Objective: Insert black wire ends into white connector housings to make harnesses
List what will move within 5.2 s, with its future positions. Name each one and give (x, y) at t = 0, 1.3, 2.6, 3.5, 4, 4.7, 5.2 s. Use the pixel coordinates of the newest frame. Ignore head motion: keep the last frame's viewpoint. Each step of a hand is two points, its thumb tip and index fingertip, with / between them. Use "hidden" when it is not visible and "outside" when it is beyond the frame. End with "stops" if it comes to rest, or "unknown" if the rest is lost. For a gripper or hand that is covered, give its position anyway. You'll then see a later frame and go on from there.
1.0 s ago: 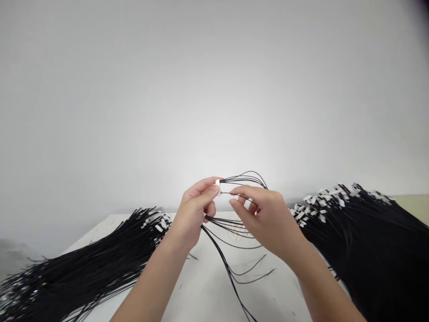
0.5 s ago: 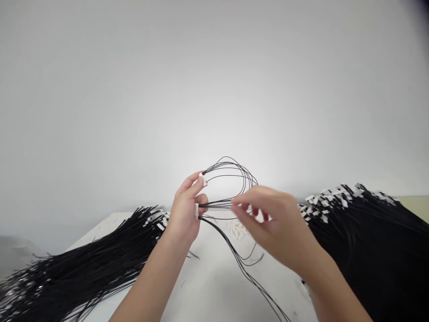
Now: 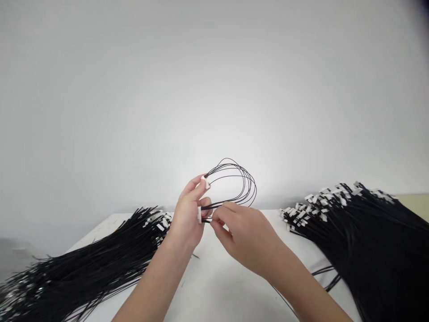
black wire harness with white connectors: (228, 195) (233, 198) (232, 212) (229, 207) (232, 198) (233, 196) (228, 193)
left hand: (208, 179)/(209, 178) (211, 179)/(212, 176) (223, 187)/(227, 184) (217, 182)/(220, 183) (212, 181)/(212, 182) (214, 184)/(214, 181) (206, 178)/(206, 179)
right hand: (221, 222)/(219, 227) (358, 149)/(341, 152) (243, 202)/(238, 208) (244, 201)/(239, 197) (228, 225)/(240, 241) (219, 227)/(218, 240) (228, 226)/(226, 241)

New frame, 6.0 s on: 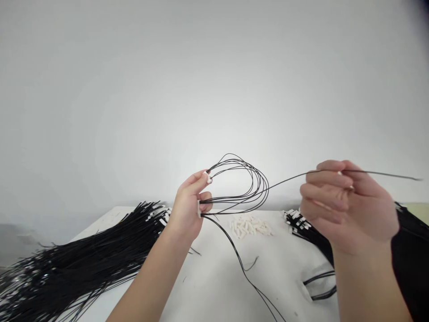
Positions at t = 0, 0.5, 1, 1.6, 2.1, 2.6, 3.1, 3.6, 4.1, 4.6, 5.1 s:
black wire harness with white connectors: (235, 193) (237, 197) (239, 205) (238, 208) (239, 212) stops
left hand: (210, 174)/(209, 176) (214, 175)/(213, 173) (223, 181)/(225, 177) (225, 184)/(229, 180) (230, 186)/(232, 181) (232, 189)/(234, 183) stops
right hand: (340, 169)/(328, 175) (365, 158)/(362, 160) (251, 197)/(245, 200) (250, 197)/(244, 201) (250, 200)/(247, 207) (250, 202)/(248, 209) (250, 202)/(248, 210) (248, 202)/(247, 209) (249, 202)/(248, 210) (248, 202)/(249, 210) (246, 203)/(246, 208)

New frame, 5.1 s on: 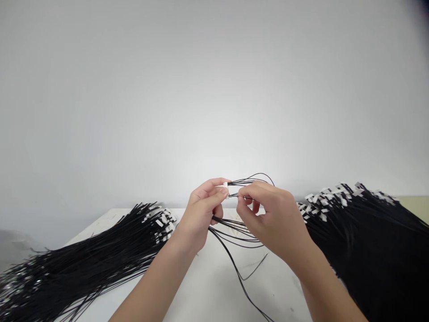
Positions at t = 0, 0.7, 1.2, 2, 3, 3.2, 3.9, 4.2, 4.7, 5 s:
black wire harness with white connectors: (237, 213) (234, 213) (235, 202) (235, 196) (233, 196) (232, 196) (235, 199) (235, 204) stops
left hand: (228, 189)/(229, 183) (225, 187)/(226, 182) (215, 178)/(217, 173) (211, 177)/(211, 171) (208, 174)/(208, 168) (208, 174)/(207, 169) (215, 178)/(217, 181) (217, 180)/(220, 186) (218, 181)/(220, 189) (222, 181)/(222, 187)
right hand: (242, 202)/(242, 207) (238, 201)/(235, 208) (250, 201)/(246, 196) (233, 233)/(236, 250) (315, 179)/(312, 199) (376, 158)/(346, 159) (266, 184)/(264, 185) (239, 195)/(240, 205) (241, 196)/(240, 206) (243, 195)/(242, 205)

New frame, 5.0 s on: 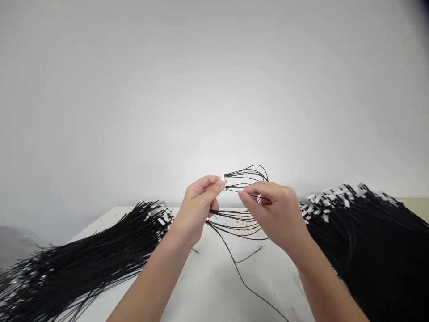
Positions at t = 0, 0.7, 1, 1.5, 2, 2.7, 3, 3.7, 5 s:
black wire harness with white connectors: (238, 206) (238, 209) (238, 211) (238, 211) (233, 187) (232, 182) (232, 182) (224, 181) (237, 202)
left hand: (224, 181)/(225, 187) (228, 184)/(227, 187) (229, 185)/(227, 189) (227, 183)/(226, 190) (199, 169)/(202, 173) (194, 169)/(197, 173) (194, 168)/(198, 172) (193, 165)/(191, 167) (218, 177)/(221, 183)
right hand: (246, 195)/(245, 204) (246, 197)/(248, 208) (246, 198)/(245, 208) (244, 197)/(242, 207) (258, 212)/(261, 224) (226, 228)/(230, 239) (227, 228)/(231, 241) unknown

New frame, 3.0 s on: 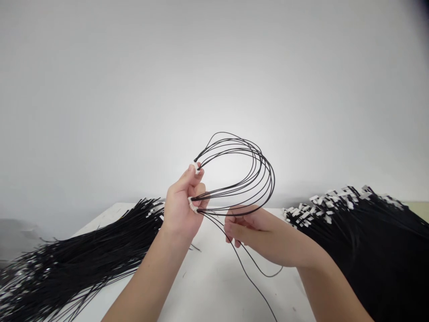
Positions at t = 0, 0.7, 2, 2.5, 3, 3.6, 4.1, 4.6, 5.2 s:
black wire harness with white connectors: (235, 181) (227, 179) (240, 201) (239, 201) (239, 201) (239, 204) (242, 206) (245, 208) (246, 211)
left hand: (197, 166)/(200, 170) (196, 163)/(194, 165) (220, 176)/(223, 181) (220, 174)/(223, 182) (218, 175)/(222, 182) (225, 180)/(225, 182) (230, 184)/(229, 182) (233, 186)/(232, 184) (234, 187)/(233, 184)

